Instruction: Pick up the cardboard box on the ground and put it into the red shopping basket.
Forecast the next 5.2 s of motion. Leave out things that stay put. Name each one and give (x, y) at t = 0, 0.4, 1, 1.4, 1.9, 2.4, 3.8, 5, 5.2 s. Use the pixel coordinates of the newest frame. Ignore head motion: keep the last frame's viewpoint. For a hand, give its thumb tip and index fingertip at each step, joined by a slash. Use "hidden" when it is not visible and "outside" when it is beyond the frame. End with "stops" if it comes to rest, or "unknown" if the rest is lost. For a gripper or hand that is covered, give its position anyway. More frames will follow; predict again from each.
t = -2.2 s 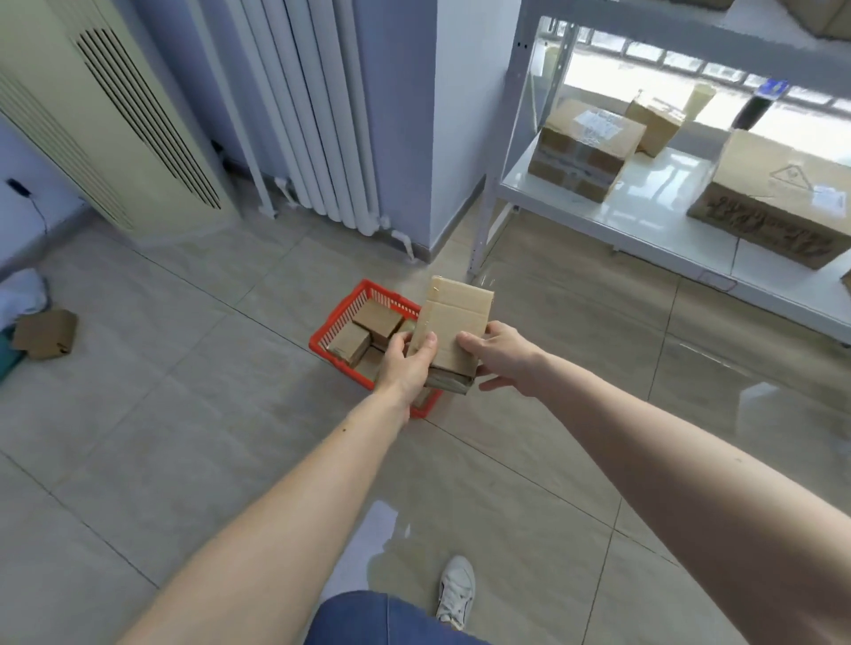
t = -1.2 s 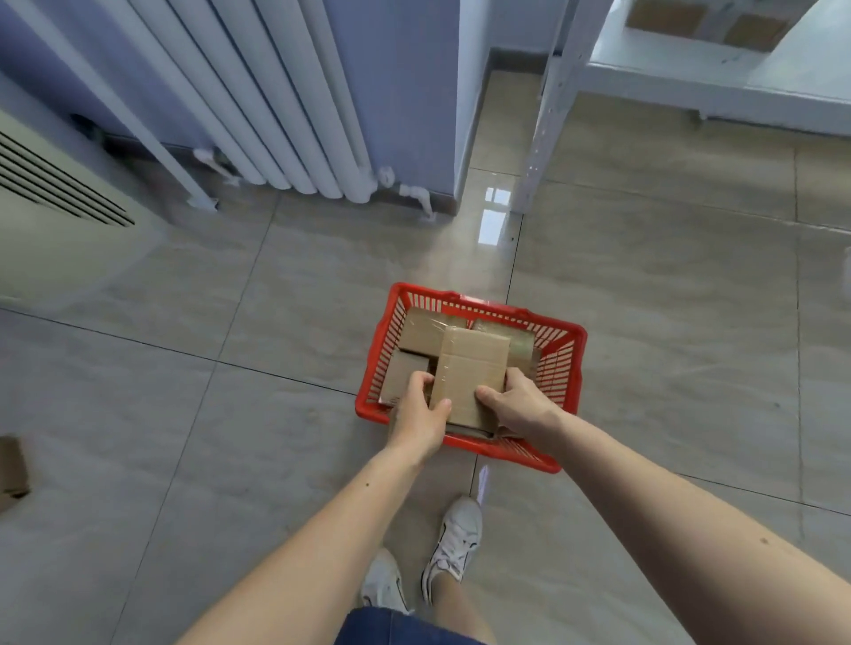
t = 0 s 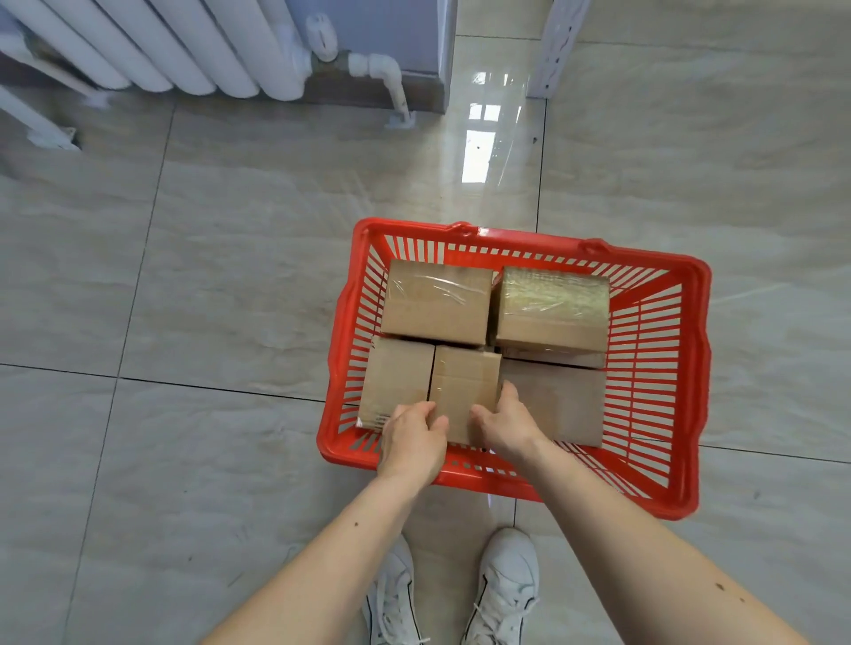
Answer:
left hand: (442, 413)/(430, 399) (480, 408)/(470, 401) unknown
right hand: (475, 405)/(498, 387) (560, 421)/(561, 410) unknown

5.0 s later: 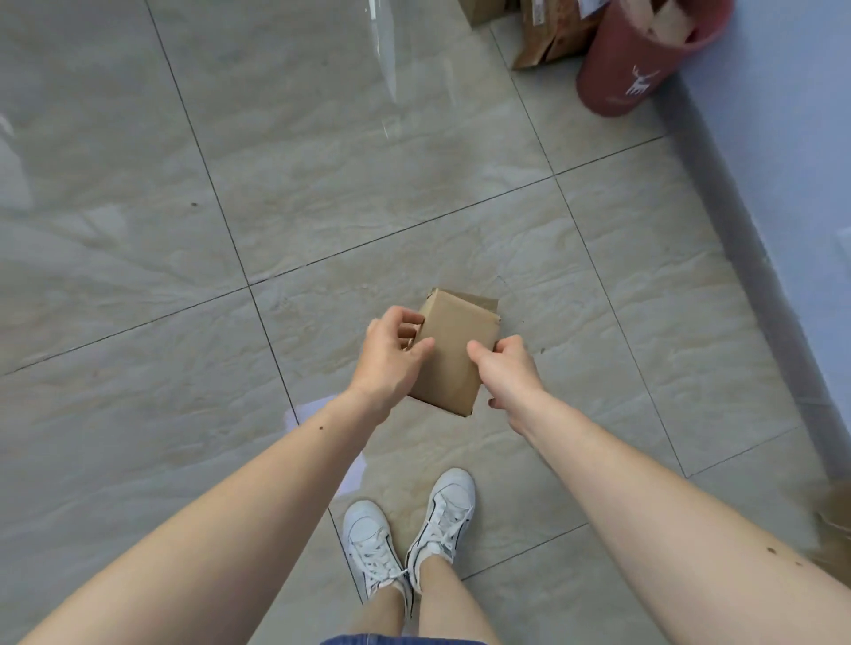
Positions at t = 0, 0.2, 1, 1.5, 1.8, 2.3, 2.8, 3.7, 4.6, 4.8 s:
small plain cardboard box: (452, 352) (415, 319) outside hidden hidden hidden outside outside outside outside
left hand: (431, 338)/(426, 325) (374, 314)/(364, 284) unknown
right hand: (472, 341)/(485, 347) (436, 295)/(462, 304) unknown

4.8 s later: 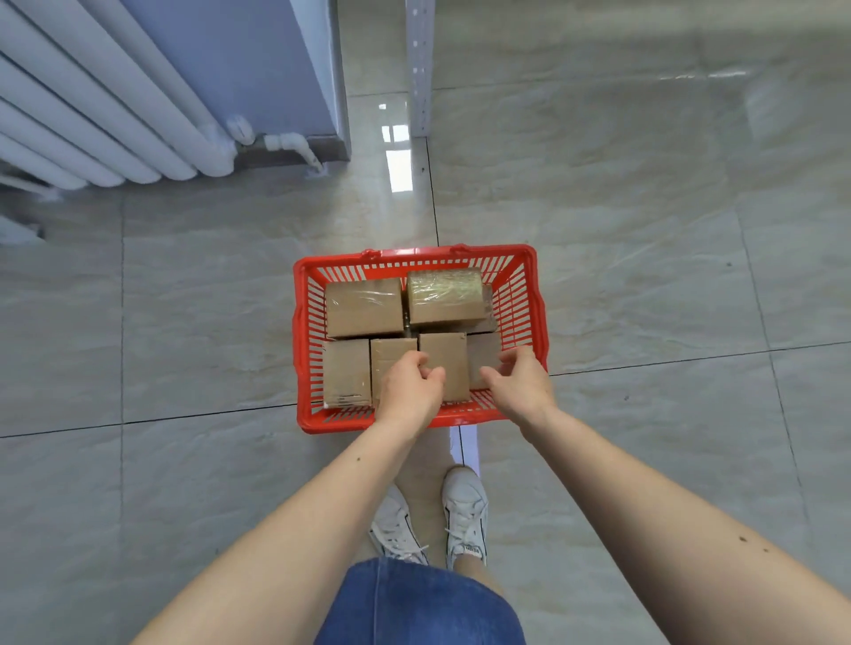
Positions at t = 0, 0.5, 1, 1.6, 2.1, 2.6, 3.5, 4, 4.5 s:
left hand: (437, 367)/(426, 354) (843, 288)/(788, 284) unknown
right hand: (483, 366)/(500, 355) outside unknown

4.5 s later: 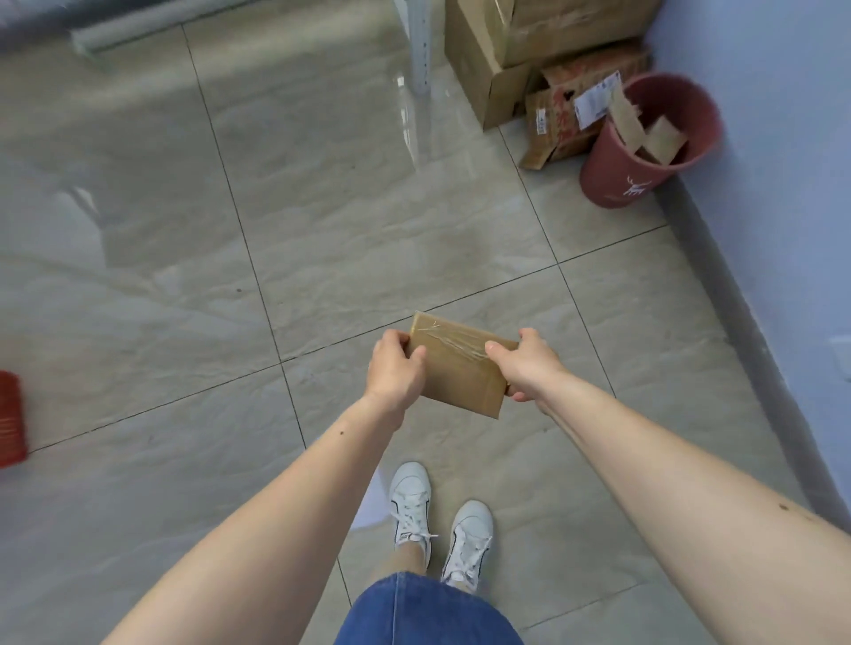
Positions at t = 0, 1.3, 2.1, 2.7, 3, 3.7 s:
small cardboard box with clear tape: (460, 364) outside outside outside outside outside
left hand: (418, 346)/(412, 340) outside outside outside outside outside
right hand: (488, 342)/(516, 337) outside outside outside outside outside

